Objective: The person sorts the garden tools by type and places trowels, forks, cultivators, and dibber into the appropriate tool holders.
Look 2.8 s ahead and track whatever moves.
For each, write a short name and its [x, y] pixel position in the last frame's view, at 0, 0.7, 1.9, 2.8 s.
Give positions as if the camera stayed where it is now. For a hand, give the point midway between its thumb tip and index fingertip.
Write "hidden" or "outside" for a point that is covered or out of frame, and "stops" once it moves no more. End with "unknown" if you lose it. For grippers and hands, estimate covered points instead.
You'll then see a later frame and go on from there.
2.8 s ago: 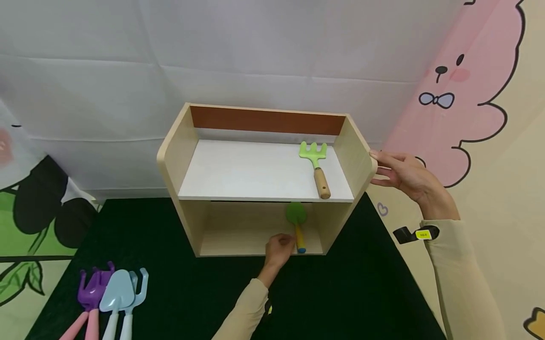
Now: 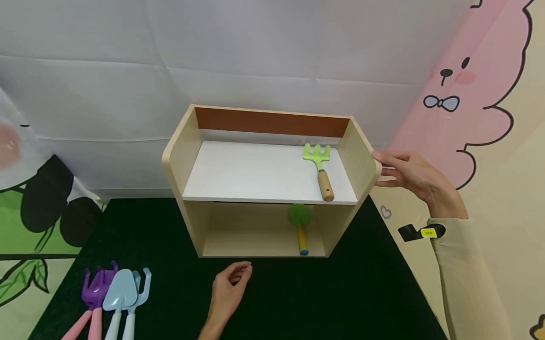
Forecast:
left hand: [244, 264] [226, 273] [185, 286] [153, 295]

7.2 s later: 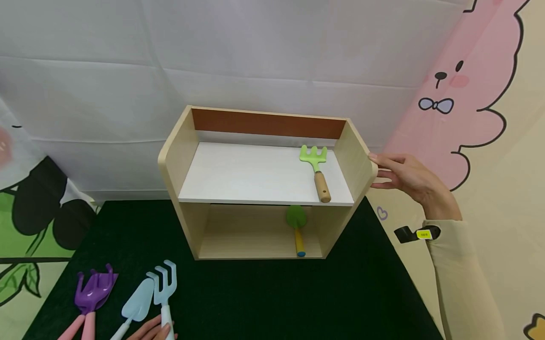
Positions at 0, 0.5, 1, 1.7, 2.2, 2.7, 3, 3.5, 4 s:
light blue garden fork: hidden hidden [178, 296] [191, 285] [200, 276] [212, 264] [219, 256] [233, 238] [240, 223]

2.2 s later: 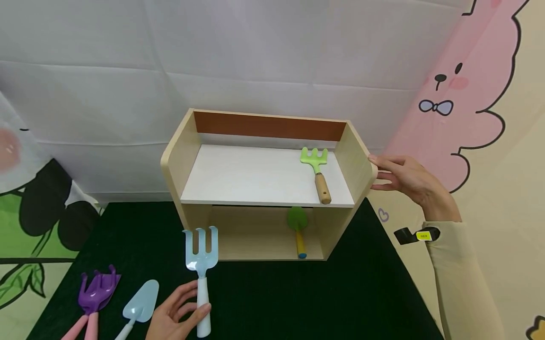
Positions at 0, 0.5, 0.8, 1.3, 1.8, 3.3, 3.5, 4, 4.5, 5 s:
light blue garden fork: [202, 277] [213, 265] [220, 257] [235, 239] [241, 224] [261, 182] [262, 180] [266, 174] [270, 171] [271, 171]
left hand: [200, 289] [210, 277] [216, 271] [228, 256] [235, 241] [254, 194] [256, 190] [261, 182] [265, 180] [264, 177]

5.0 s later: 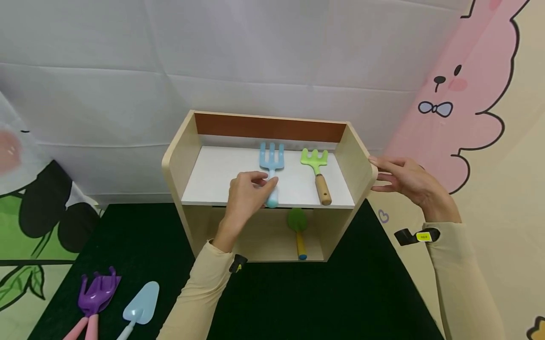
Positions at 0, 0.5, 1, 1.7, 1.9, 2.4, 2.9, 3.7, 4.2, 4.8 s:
left hand: [265, 179] [257, 187] [250, 205] [235, 235] [232, 240] [224, 250] [212, 262] [192, 280] [180, 289] [160, 298]

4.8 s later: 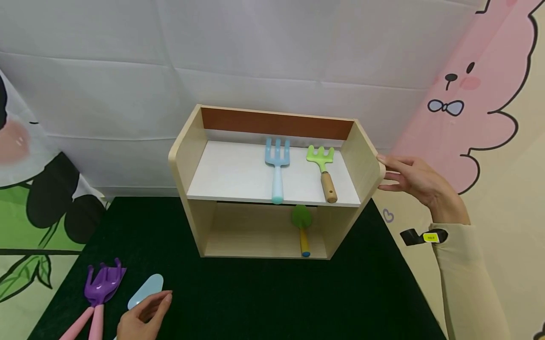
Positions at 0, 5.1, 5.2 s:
light blue garden trowel: [136, 304] [181, 284] [184, 281]
left hand: [165, 291] [181, 302] [183, 302]

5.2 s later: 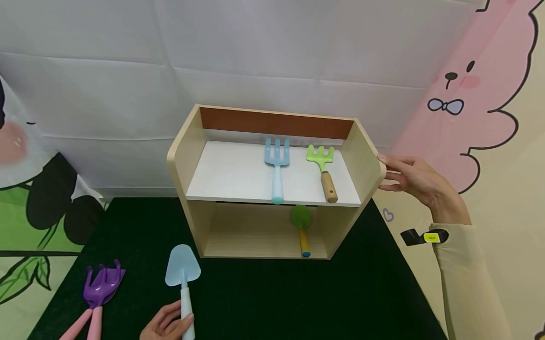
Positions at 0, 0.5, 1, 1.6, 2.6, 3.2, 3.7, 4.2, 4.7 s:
light blue garden trowel: [184, 282] [204, 274] [217, 265] [226, 250] [246, 234] [257, 230] [264, 227] [268, 227] [269, 227]
left hand: [183, 303] [203, 295] [213, 284] [221, 268] [240, 250] [251, 244] [258, 241] [262, 239] [263, 237]

